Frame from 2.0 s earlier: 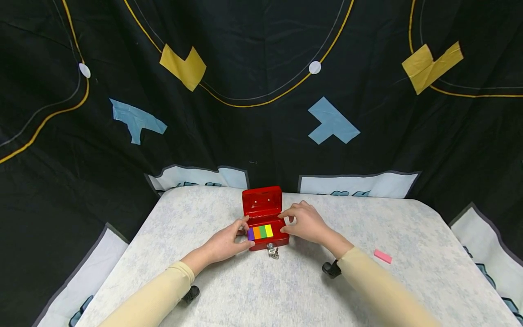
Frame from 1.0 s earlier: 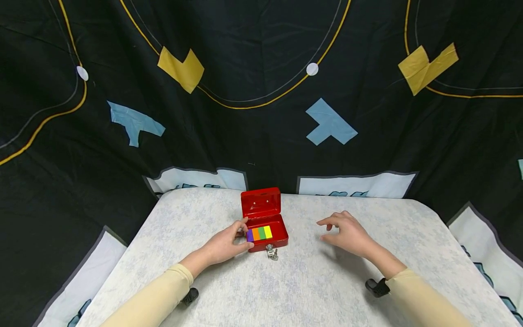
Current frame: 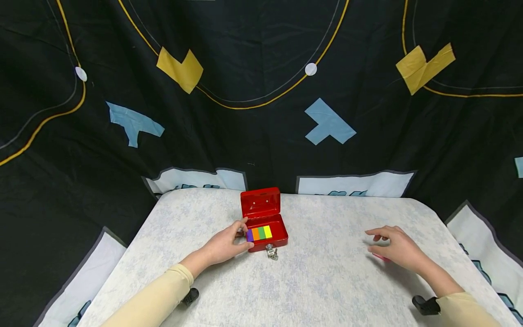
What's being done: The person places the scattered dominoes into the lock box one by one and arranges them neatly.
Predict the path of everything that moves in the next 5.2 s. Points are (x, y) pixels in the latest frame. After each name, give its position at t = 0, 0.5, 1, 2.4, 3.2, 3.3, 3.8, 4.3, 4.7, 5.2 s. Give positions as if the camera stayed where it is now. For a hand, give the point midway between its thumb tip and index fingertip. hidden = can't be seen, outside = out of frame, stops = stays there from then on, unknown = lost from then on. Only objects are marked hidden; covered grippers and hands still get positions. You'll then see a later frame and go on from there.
right hand: (358, 239) (366, 248) (374, 253) (365, 250) stops

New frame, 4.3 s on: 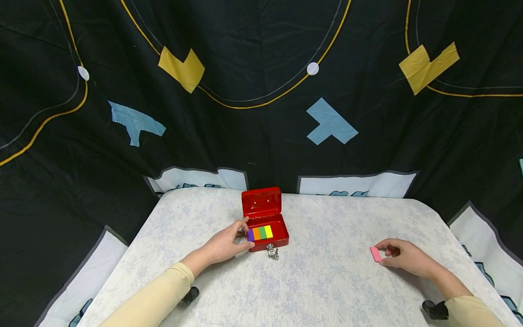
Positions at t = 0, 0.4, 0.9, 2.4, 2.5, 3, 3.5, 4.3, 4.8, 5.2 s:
pink domino: (376, 254) (376, 254) (376, 254) (351, 228) (348, 227) (335, 224) (317, 221) (294, 221) (282, 222) (279, 224)
right hand: (368, 254) (368, 254) (368, 254) (346, 228) (343, 228) (330, 224) (311, 222) (289, 221) (278, 222) (274, 223)

